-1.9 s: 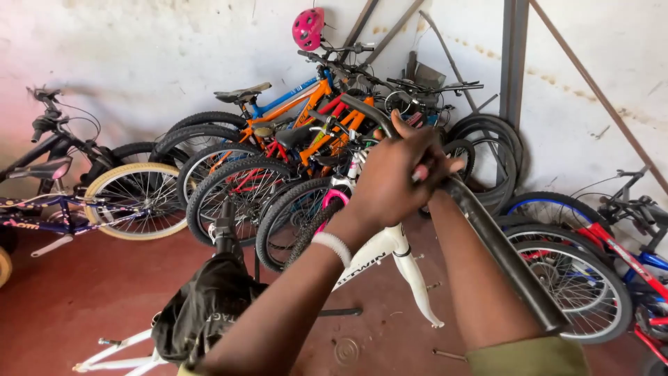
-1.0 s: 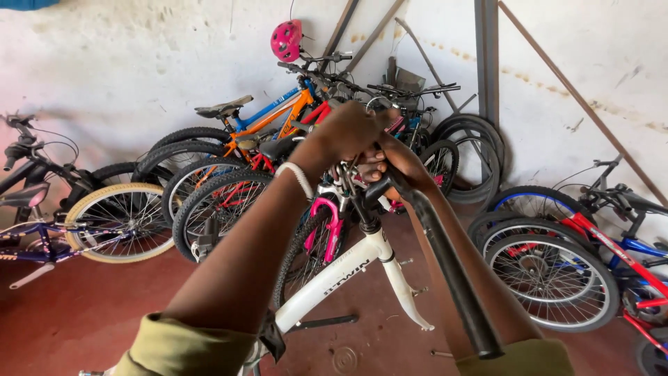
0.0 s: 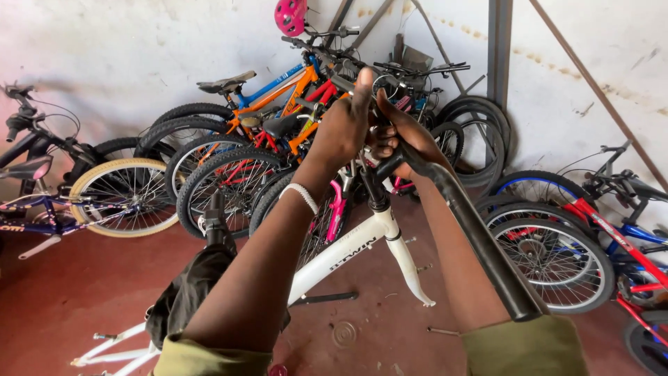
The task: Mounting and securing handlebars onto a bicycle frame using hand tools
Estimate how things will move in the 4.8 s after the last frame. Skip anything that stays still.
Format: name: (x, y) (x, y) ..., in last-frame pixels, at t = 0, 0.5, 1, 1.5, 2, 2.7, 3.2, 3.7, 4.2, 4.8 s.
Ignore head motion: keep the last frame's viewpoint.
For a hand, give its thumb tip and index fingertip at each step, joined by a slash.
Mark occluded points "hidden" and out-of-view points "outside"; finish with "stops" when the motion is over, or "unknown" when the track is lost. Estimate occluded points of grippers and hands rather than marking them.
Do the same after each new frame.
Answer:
black handlebar with stem and white fork: (405, 149) (403, 152) (407, 150) (408, 146) (400, 146) (401, 148) (393, 137) (396, 133) (382, 133) (382, 132)
red folding hex key multi-tool: (372, 117) (399, 118) (389, 123) (367, 94) (355, 78) (380, 90) (379, 111) (365, 98) (354, 118) (352, 117)
left hand: (369, 79)/(377, 125) (393, 138)/(392, 115) (377, 142)/(376, 114) (381, 114)/(368, 92) (388, 108)/(367, 109) (380, 113)/(372, 118) (372, 131)/(360, 132) (354, 80)/(370, 94) (351, 103)/(349, 110) (339, 100)/(333, 118)
right hand: (385, 92)/(376, 117) (383, 102)/(393, 132) (382, 85)/(389, 124) (389, 74)/(382, 114) (387, 78)/(378, 109) (387, 82)/(390, 108) (377, 83)/(357, 82) (371, 63)/(360, 86) (359, 61)/(357, 98) (366, 56)/(357, 89)

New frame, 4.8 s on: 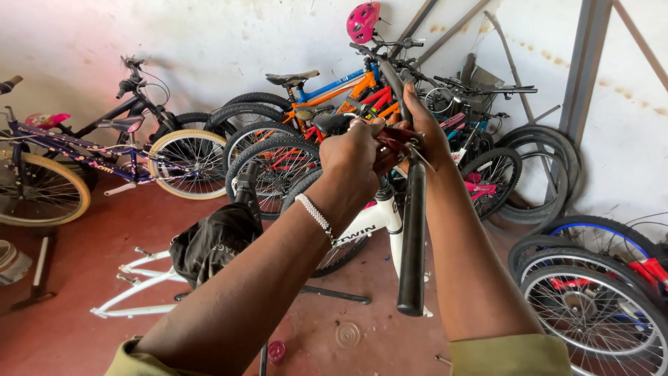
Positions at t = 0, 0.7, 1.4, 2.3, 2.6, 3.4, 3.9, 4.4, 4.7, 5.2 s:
red folding hex key multi-tool: (388, 137) (378, 127) (386, 125) (396, 120) (392, 128) (385, 130) (391, 120) (379, 134) (372, 150) (364, 149)
left hand: (379, 119)/(371, 136) (368, 132)/(368, 140) (364, 120)/(376, 138) (385, 101)/(386, 121) (385, 112)/(386, 122) (388, 111)/(383, 118) (384, 99)/(383, 98) (378, 107)/(370, 108) (377, 110)/(369, 110) (372, 158)/(371, 161)
right hand: (413, 84)/(399, 113) (406, 78)/(391, 116) (420, 82)/(394, 119) (392, 122)/(392, 126) (391, 127)/(394, 123) (399, 100)/(397, 116) (435, 83)/(402, 90) (428, 74)/(405, 115) (428, 77)/(411, 114) (425, 82)/(408, 122)

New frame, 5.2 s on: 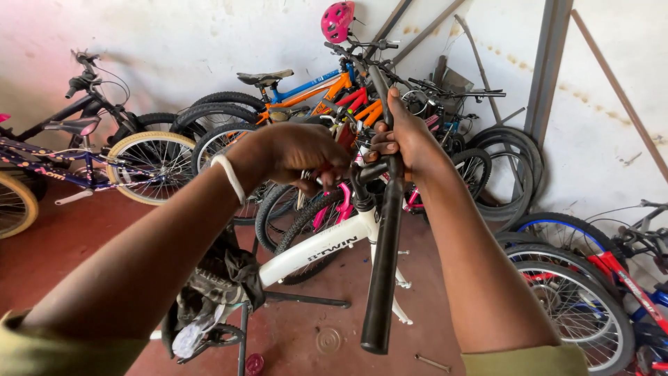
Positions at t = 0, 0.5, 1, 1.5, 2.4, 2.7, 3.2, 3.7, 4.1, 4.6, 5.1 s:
black handlebar with stem and white fork: (396, 162) (399, 161) (396, 163) (394, 163) (398, 167) (395, 164) (395, 166) (397, 171) (401, 174) (405, 177) (410, 181)
red folding hex key multi-tool: (339, 157) (343, 157) (323, 138) (330, 152) (337, 144) (346, 143) (348, 142) (347, 147) (352, 156) (349, 163) (216, 227)
left hand: (348, 165)/(347, 169) (364, 170)/(332, 152) (327, 121)/(321, 123) (324, 138)/(326, 142) (320, 113)/(321, 126) (314, 136)/(322, 148) (296, 132)/(324, 140) (338, 114)/(332, 133) (371, 122)/(344, 136) (323, 135)/(328, 151) (165, 208)/(194, 224)
right hand: (399, 84)/(384, 125) (402, 86)/(389, 125) (404, 88)/(388, 127) (412, 89)/(392, 126) (419, 90)/(405, 130) (425, 89)/(408, 129) (424, 90)/(408, 131) (422, 94)/(408, 136) (415, 102)/(406, 145) (396, 107)/(392, 146) (411, 106)/(394, 139)

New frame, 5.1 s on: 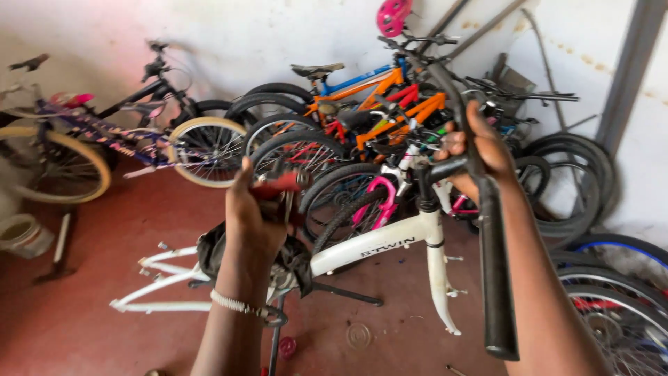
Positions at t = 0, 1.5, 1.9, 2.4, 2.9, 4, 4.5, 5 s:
black handlebar with stem and white fork: (473, 162) (387, 212) stops
red folding hex key multi-tool: (277, 188) (100, 303) (126, 343) (157, 299) (123, 242) (148, 257) (94, 268) (94, 268)
black printed cloth rag: (256, 261) (256, 261) (254, 265) (275, 284) (263, 291) (286, 284) (258, 294) (303, 312)
left hand: (238, 163)/(259, 182) (202, 273)/(220, 282) (228, 273)/(212, 254) (274, 273)/(278, 273) (231, 271)/(237, 274) (237, 277)/(241, 291) (242, 286)/(255, 284) (279, 240)/(301, 222)
right hand: (476, 97)/(453, 128) (230, 290)/(236, 283) (242, 301)/(236, 321) (274, 271)/(276, 265) (219, 244)/(224, 235) (228, 256)/(221, 240) (237, 253)/(238, 252) (367, 297)/(336, 287)

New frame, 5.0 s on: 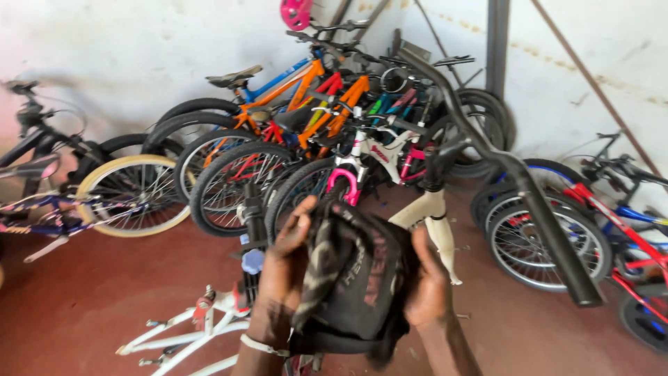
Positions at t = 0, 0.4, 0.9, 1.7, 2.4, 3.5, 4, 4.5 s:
black handlebar with stem and white fork: (475, 138) (475, 138) (475, 138) (420, 160) (427, 161) (408, 175) (410, 171) (419, 179)
black printed cloth rag: (353, 280) (424, 243) (380, 194) (383, 184) (372, 237) (422, 130) (438, 107) (458, 121)
left hand: (311, 225)/(319, 203) (401, 237)/(426, 238) (362, 202)/(357, 206) (385, 271)/(387, 238) (329, 270)/(331, 230) (316, 282)/(329, 273) (310, 290)/(322, 283) (307, 290)/(320, 285)
right hand: (411, 238)/(378, 244) (416, 233)/(416, 206) (394, 132)/(407, 130) (369, 163)/(371, 151) (354, 267)/(346, 239) (425, 122)/(418, 128) (454, 62)/(454, 85) (475, 48)/(463, 72)

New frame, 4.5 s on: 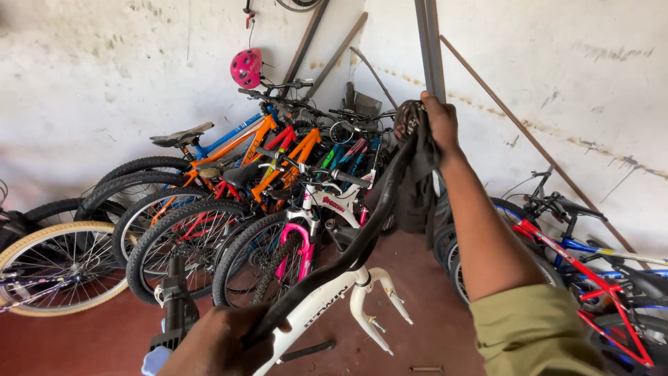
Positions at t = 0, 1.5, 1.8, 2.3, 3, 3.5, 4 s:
black handlebar with stem and white fork: (376, 221) (390, 230) (361, 252) (364, 254) (347, 237) stops
black printed cloth rag: (414, 162) (351, 244) (289, 272) (237, 292) (300, 343) (330, 357) (348, 288)
left hand: (268, 345)/(282, 337) (145, 229)/(224, 213) (125, 245)/(221, 216) (210, 360)/(254, 332) (281, 366)/(293, 355) (270, 338)/(272, 335) (345, 287)/(330, 261)
right hand: (421, 97)/(413, 118) (259, 244)/(281, 258) (193, 279)/(227, 288) (154, 292)/(182, 301) (290, 356)/(289, 336) (392, 309)/(381, 304) (343, 259)/(373, 224)

